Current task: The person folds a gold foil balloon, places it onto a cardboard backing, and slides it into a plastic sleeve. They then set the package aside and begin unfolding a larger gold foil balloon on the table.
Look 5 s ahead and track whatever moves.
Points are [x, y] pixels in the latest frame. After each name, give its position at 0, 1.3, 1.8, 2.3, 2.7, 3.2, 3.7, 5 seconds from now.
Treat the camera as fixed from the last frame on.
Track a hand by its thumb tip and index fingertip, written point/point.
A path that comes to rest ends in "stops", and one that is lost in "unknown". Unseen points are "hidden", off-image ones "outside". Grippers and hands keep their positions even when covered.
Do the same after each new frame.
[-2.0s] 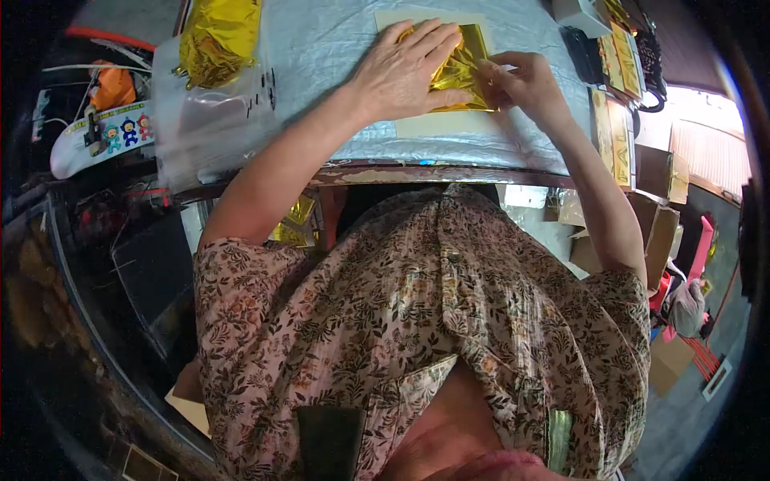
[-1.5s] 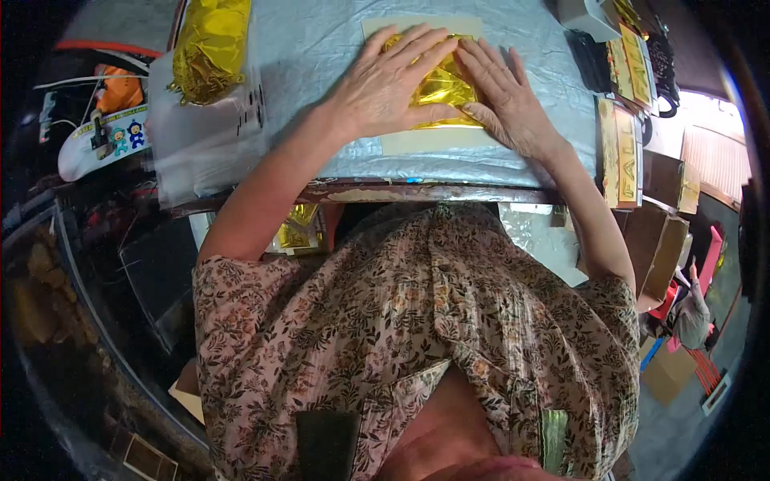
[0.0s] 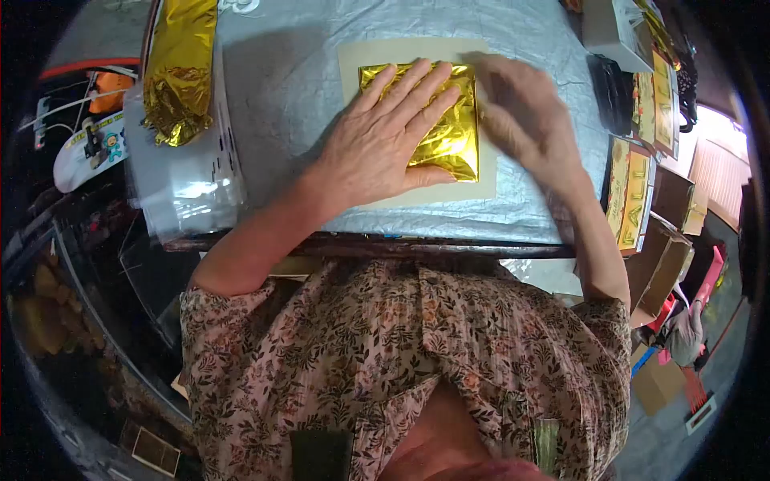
right hand: [487, 116]/[487, 65] [457, 67]/[455, 65] [458, 56]/[468, 44] [476, 69]/[496, 64] [527, 90]/[522, 78] [621, 24]/[628, 23] [664, 21]/[659, 14] [464, 22]/[460, 24]

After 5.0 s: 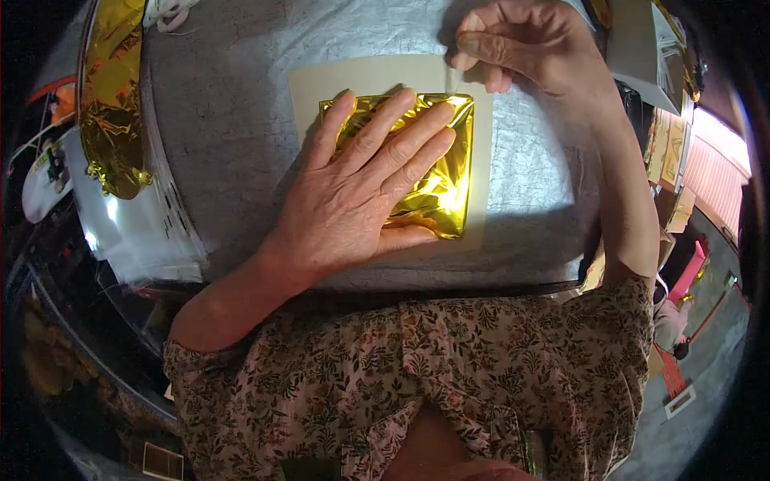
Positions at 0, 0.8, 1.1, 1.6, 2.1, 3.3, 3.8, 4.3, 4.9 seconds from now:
folded gold foil balloon: [399, 166] [399, 171] [402, 164] [401, 168] [404, 170] [399, 178] [399, 191] [400, 186] [406, 188]
right hand: [470, 33]/[463, 35] [482, 74]/[489, 64] [457, 90]/[482, 92] [458, 105]/[492, 87] [445, 182]/[500, 98] [443, 213]/[454, 148] unknown

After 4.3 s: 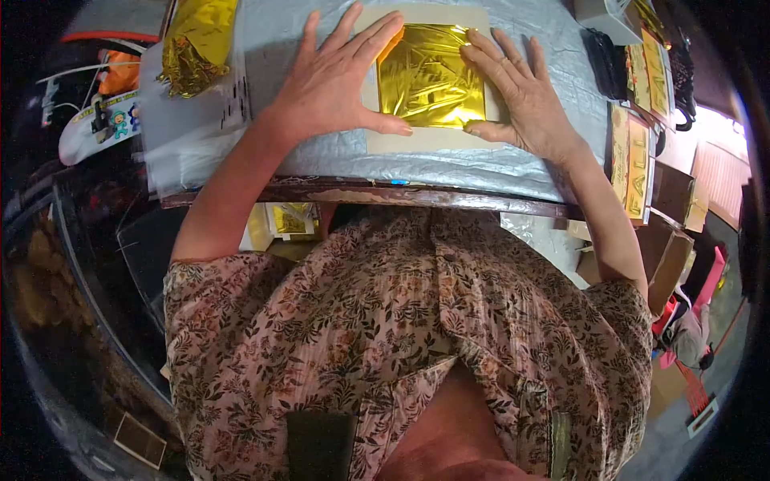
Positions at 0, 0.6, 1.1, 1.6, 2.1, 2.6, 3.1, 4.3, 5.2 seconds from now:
folded gold foil balloon: [431, 76] [435, 77] [437, 78] [433, 75] [440, 73] [481, 70] [493, 72] [513, 156] [557, 168]
cardboard backing card: [430, 79] [430, 79] [430, 79] [432, 77] [436, 74] [473, 72] [485, 73] [502, 156] [545, 156]
left hand: [399, 128]/[410, 18] [454, 113]/[474, 33] [452, 114]/[462, 30] [456, 109]/[455, 23] [457, 106]/[456, 15] outside outside [458, 154]/[466, 80] [525, 164]/[533, 114]
right hand: [468, 127]/[469, 48] [470, 127]/[471, 49] [508, 89]/[511, 58] [493, 66]/[497, 77] [492, 72]/[484, 76] [532, 90]/[522, 89] [541, 95]/[531, 93] [563, 165]/[547, 152] [590, 185]/[580, 175]

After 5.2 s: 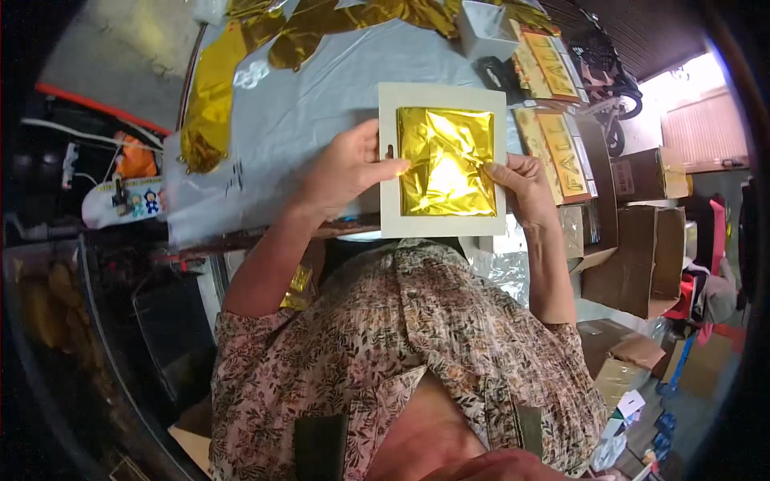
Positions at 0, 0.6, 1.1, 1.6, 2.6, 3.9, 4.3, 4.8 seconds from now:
folded gold foil balloon: [446, 162] [482, 160] [473, 162] [450, 171] [446, 173] [447, 174] [429, 166] [416, 156]
cardboard backing card: [442, 161] [480, 157] [472, 161] [447, 171] [440, 175] [443, 176] [429, 171] [412, 159]
thin plastic straw: hidden [502, 14] [523, 86] hidden hidden hidden hidden hidden
clear plastic sleeve: hidden hidden hidden hidden [223, 210] [334, 162] [327, 163] [316, 166]
left hand: [406, 161]/[410, 132] [499, 21]/[485, 14] [512, 77]/[501, 78] [442, 113]/[442, 104] [214, 200]/[212, 189] [345, 150]/[328, 135] [346, 150]/[333, 139] [344, 156]/[334, 149]
right hand: [487, 167]/[479, 165] [516, 169]/[510, 167] [510, 170]/[503, 167] [489, 177]/[479, 173] [482, 185]/[479, 183] [481, 178]/[474, 178] [463, 164]/[463, 169] [449, 154]/[447, 159]

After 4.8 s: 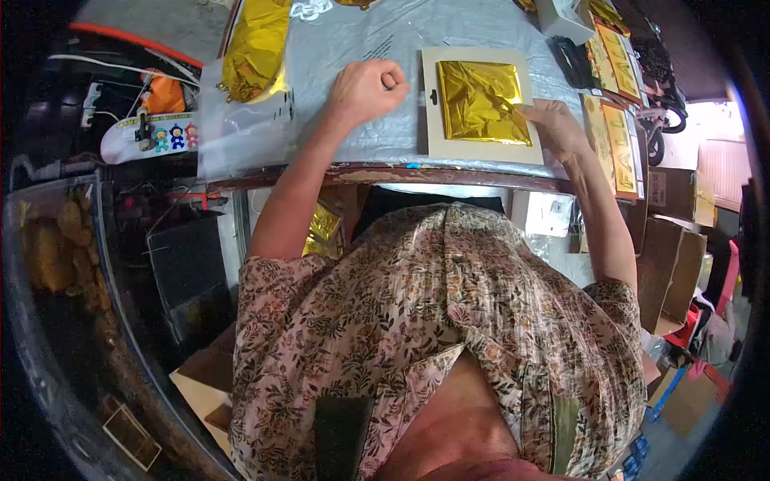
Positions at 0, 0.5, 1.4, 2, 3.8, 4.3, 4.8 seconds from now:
folded gold foil balloon: [482, 102] [488, 103] [445, 89] [438, 90] [397, 101] [396, 100] [410, 97]
cardboard backing card: [479, 105] [486, 106] [440, 93] [432, 87] [393, 101] [392, 99] [406, 96]
clear plastic sleeve: [375, 96] [394, 102] [374, 95] [375, 75] [384, 102] [386, 101] [404, 97]
left hand: [407, 89]/[396, 81] [430, 100]/[415, 96] [430, 91]/[418, 92] [302, 108]/[321, 84] unknown
right hand: [517, 107]/[514, 111] [524, 106]/[522, 110] [477, 96]/[478, 103] [484, 113]/[472, 108] [440, 111]/[470, 73] [440, 111]/[468, 70] [456, 102]/[489, 59]

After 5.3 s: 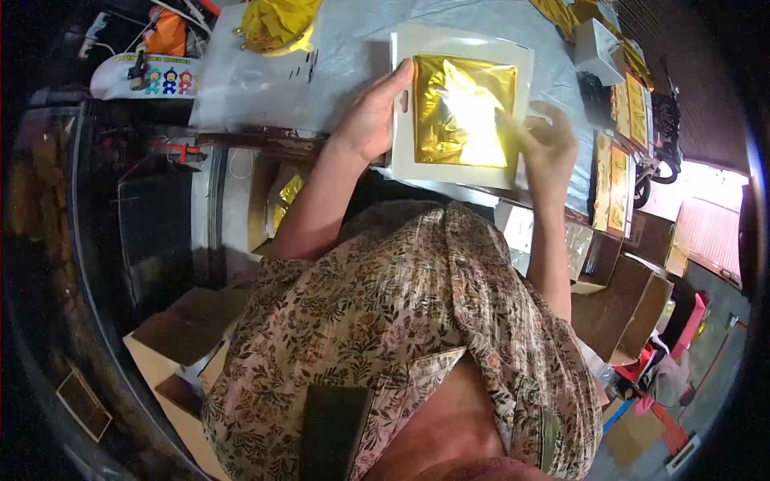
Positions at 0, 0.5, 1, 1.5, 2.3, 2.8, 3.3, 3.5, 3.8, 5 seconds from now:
folded gold foil balloon: [464, 112] [463, 113] [454, 109] [492, 104] [486, 114] [470, 114] [511, 97] [532, 100] [537, 116] [501, 119]
cardboard backing card: [461, 109] [457, 111] [449, 108] [488, 102] [480, 112] [464, 112] [506, 96] [527, 100] [534, 113] [495, 116]
clear plastic sleeve: [461, 109] [457, 111] [449, 108] [488, 102] [480, 112] [464, 112] [506, 96] [527, 100] [534, 113] [495, 116]
left hand: [405, 62]/[438, 63] [386, 59]/[452, 62] [433, 100]/[470, 99] [383, 60]/[413, 49] [423, 67]/[477, 69] [474, 119]/[495, 124] [436, 73]/[472, 79] [452, 79]/[461, 81] [466, 119]/[468, 103] [490, 112]/[523, 118]
right hand: [507, 120]/[530, 106] [509, 132]/[500, 128] [494, 136]/[489, 135] [535, 134]/[532, 142] [528, 142]/[521, 143] [510, 140]/[508, 148] [548, 127]/[543, 138] [570, 143]/[564, 133] [578, 149]/[573, 135] [536, 153]/[532, 157]

